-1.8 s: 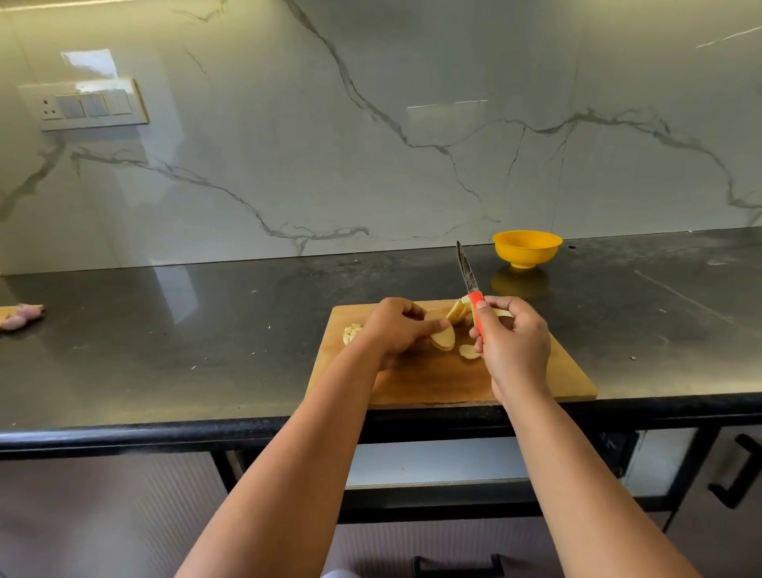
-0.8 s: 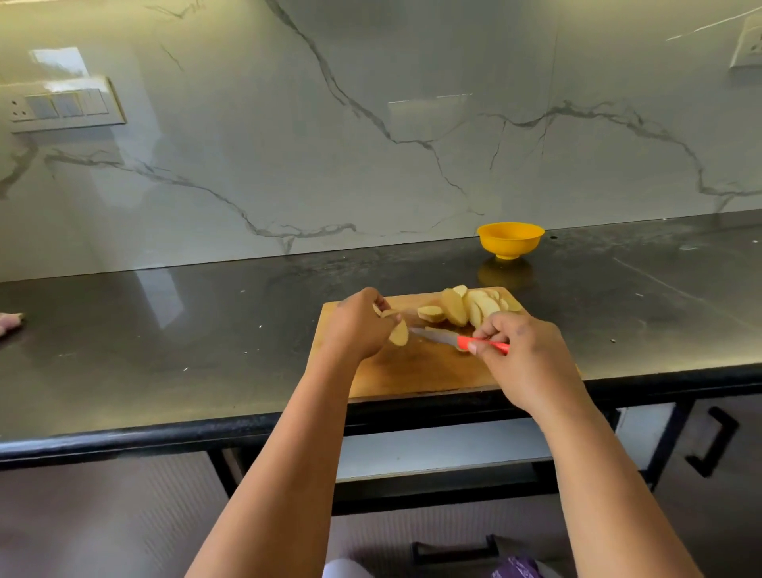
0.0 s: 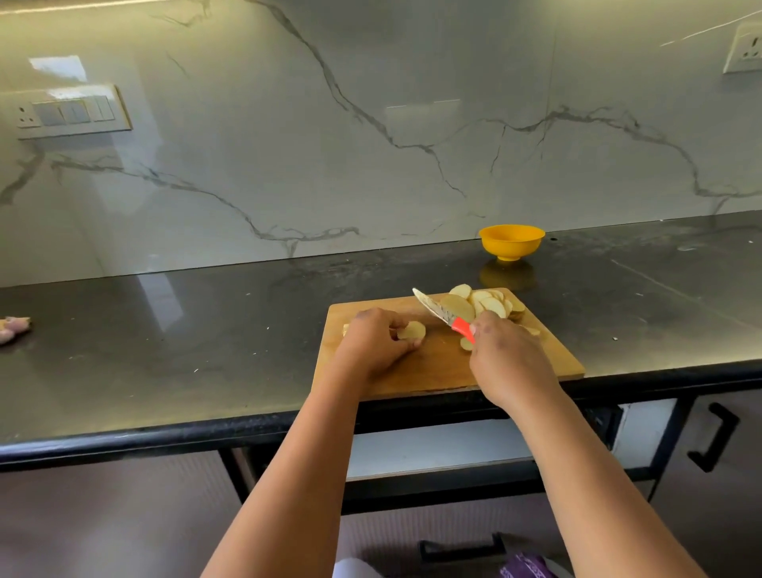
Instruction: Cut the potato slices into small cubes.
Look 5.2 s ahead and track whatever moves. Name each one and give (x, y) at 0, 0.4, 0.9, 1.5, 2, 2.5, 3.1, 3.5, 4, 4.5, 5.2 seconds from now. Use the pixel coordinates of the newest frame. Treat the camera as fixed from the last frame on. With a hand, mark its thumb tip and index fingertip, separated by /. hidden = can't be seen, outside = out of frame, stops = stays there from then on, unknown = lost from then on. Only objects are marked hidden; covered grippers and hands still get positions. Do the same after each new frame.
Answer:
small knife with red handle: (452, 321) (448, 323) (433, 336) (451, 335) (438, 343) (445, 357) (432, 342) (432, 353) (430, 348) (439, 365) (426, 350)
left hand: (419, 338)/(403, 321) (423, 334)/(414, 319) (420, 335)/(411, 324) (421, 333)/(412, 321) (407, 332)/(416, 330) (396, 331)/(413, 329) (392, 336)/(406, 343) (390, 339)/(406, 346) (387, 339)/(403, 346) (386, 342)/(408, 341) (385, 336)/(403, 339)
right hand: (476, 332)/(476, 327) (469, 350)/(455, 322) (458, 365)/(441, 330) (469, 356)/(458, 321) (456, 361)/(444, 344) (470, 378)/(454, 370) (447, 356)/(436, 348) (454, 381)/(439, 376) (446, 367)/(435, 350) (464, 386)/(448, 376) (445, 363)/(432, 354)

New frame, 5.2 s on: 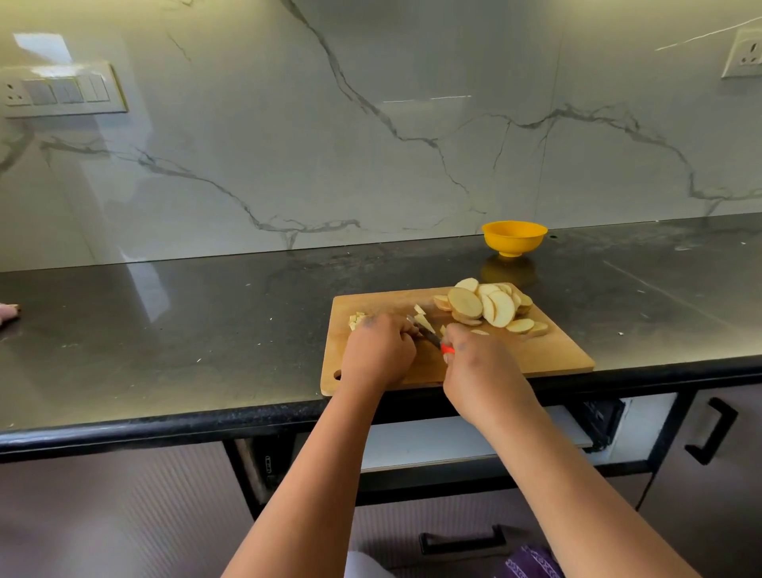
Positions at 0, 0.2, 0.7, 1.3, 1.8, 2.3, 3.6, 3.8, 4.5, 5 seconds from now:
small knife with red handle: (438, 342) (445, 343) (465, 345) (468, 293) (474, 292) (475, 294) (458, 347) (465, 334) (476, 359) (453, 341)
left hand: (395, 327)/(412, 331) (393, 334)/(404, 352) (396, 326)/(412, 320) (443, 328)/(424, 307) (450, 325)/(441, 303) (451, 320)/(427, 306) (434, 327)/(432, 323) (432, 330)/(430, 325) (432, 328)/(428, 321) (423, 329)/(421, 325)
right hand: (457, 354)/(443, 345) (439, 345)/(430, 331) (479, 348)/(472, 344) (476, 301)/(473, 294) (479, 307)/(481, 296) (480, 308)/(479, 296) (478, 365)/(467, 357) (480, 352)/(469, 339) (501, 378)/(484, 367) (468, 356)/(457, 348)

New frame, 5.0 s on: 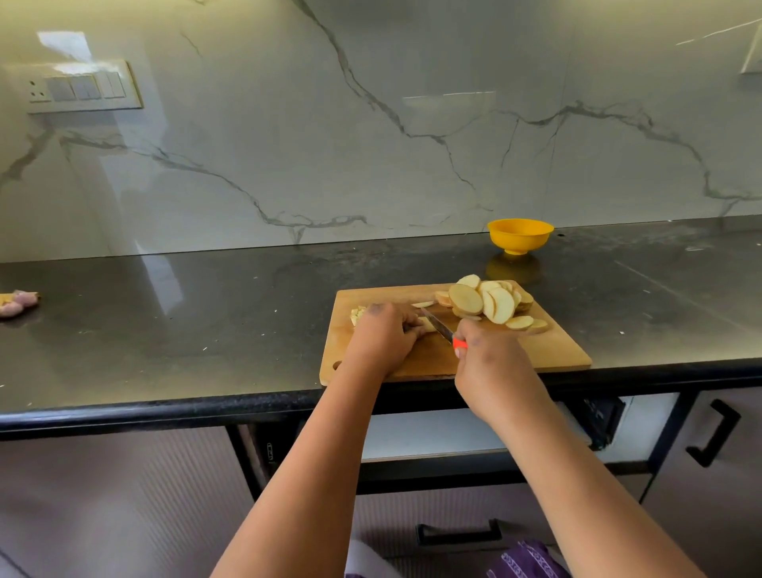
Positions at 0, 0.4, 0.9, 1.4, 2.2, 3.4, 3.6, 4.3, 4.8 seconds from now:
small knife with red handle: (450, 336) (435, 329) (459, 335) (443, 298) (426, 323) (423, 327) (416, 322) (424, 331) (427, 340)
small potato slices: (425, 324) (424, 327) (432, 330) (422, 320) (411, 319) (413, 317) (409, 316) (412, 317) (418, 321)
left hand: (422, 324)/(421, 321) (421, 325)/(419, 326) (420, 324)/(418, 317) (415, 316)/(407, 311) (405, 319)/(405, 314) (396, 316)/(391, 302) (400, 314)/(394, 305) (383, 321)/(391, 303) (388, 323)/(398, 308)
right hand: (464, 351)/(454, 343) (456, 369)/(449, 345) (473, 340)/(469, 336) (450, 307)/(449, 295) (434, 326)/(433, 330) (438, 330)/(431, 330) (437, 335)/(423, 328) (434, 334)/(430, 335) (449, 354)/(439, 357)

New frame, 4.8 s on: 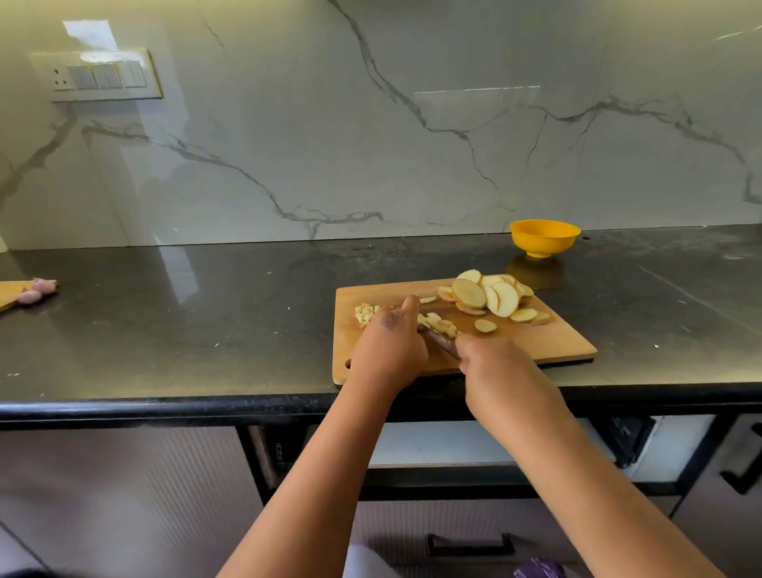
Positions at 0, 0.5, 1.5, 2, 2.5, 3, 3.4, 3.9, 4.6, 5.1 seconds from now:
small knife with red handle: (448, 346) (495, 329) (471, 287) (474, 288) (479, 283) (472, 336) (467, 335) (500, 343) (464, 337) (514, 339)
small potato slices: (437, 324) (451, 328) (404, 326) (385, 325) hidden hidden hidden hidden hidden hidden
left hand: (406, 325)/(416, 310) (476, 344)/(466, 294) (435, 312)/(433, 311) (381, 290)/(397, 288) (436, 308)/(433, 307) (426, 319)/(438, 319) (421, 317)/(437, 319) (421, 319)/(431, 323) (409, 322)/(421, 331) (409, 325)/(419, 330)
right hand: (471, 361)/(460, 365) (500, 324)/(500, 331) (474, 295)/(477, 292) (476, 295)/(480, 292) (481, 291)/(484, 286) (484, 341)/(480, 347) (478, 340)/(475, 341) (515, 354)/(513, 340) (482, 352)/(470, 340) (526, 333)/(521, 340)

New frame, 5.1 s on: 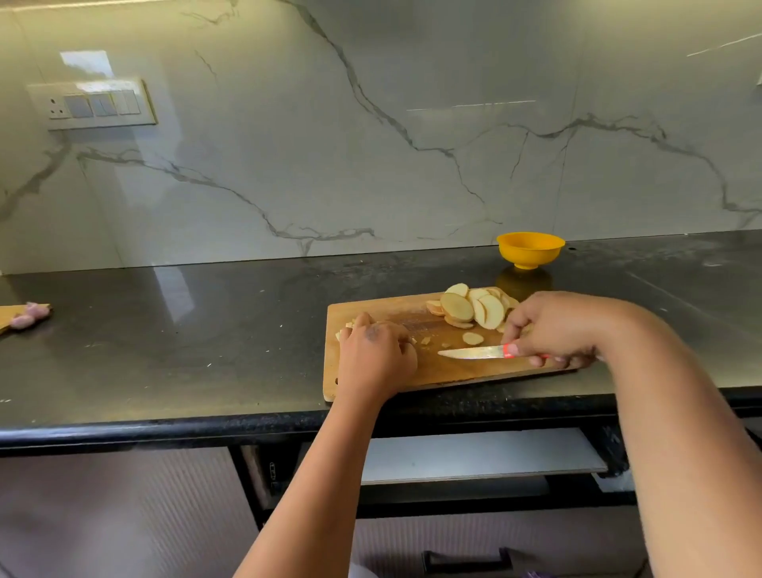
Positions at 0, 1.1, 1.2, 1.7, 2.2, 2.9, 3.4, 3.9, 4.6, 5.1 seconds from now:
small knife with red handle: (498, 352) (487, 294) (492, 294) (501, 289) (497, 291) (478, 329) (459, 339) (471, 356) (442, 334) (485, 341)
round potato slice: (456, 306) (456, 306) (456, 306) (464, 306) (433, 314) (431, 339) (433, 338) (432, 337) (433, 339) (437, 340)
left hand: (398, 340)/(409, 345) (390, 310)/(388, 299) (435, 309)/(416, 290) (459, 291)/(446, 289) (432, 293)/(429, 294) (444, 336)/(433, 321) (436, 335)/(427, 329) (433, 335)/(425, 331) (428, 332)/(424, 335) (429, 334)/(425, 328)
right hand: (508, 345)/(505, 352) (491, 298)/(486, 297) (496, 296)/(491, 296) (505, 293)/(502, 290) (501, 294)/(498, 294) (492, 340)/(478, 321) (479, 354)/(468, 339) (497, 380)/(487, 364) (460, 347)/(459, 334) (491, 348)/(498, 343)

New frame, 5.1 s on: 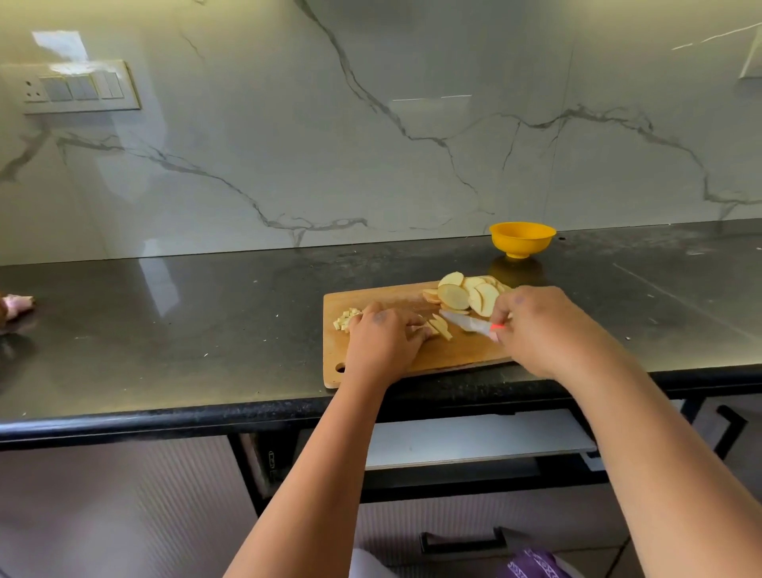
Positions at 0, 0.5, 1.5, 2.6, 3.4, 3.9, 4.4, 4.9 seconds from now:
small knife with red handle: (485, 327) (443, 327) (478, 316) (492, 316) (489, 291) (487, 289) (478, 311) (455, 334)
left hand: (428, 321)/(422, 315) (404, 324)/(421, 320) (400, 321)/(416, 316) (434, 324)/(422, 319) (450, 341)/(453, 324) (441, 328)/(449, 324) (444, 330)/(430, 313) (433, 325)/(431, 325)
right hand: (490, 332)/(497, 328) (459, 342)/(457, 324) (481, 320)/(491, 318) (497, 315)/(506, 323) (490, 295)/(495, 299) (489, 296)/(495, 300) (487, 323)/(477, 304) (482, 377)/(462, 345)

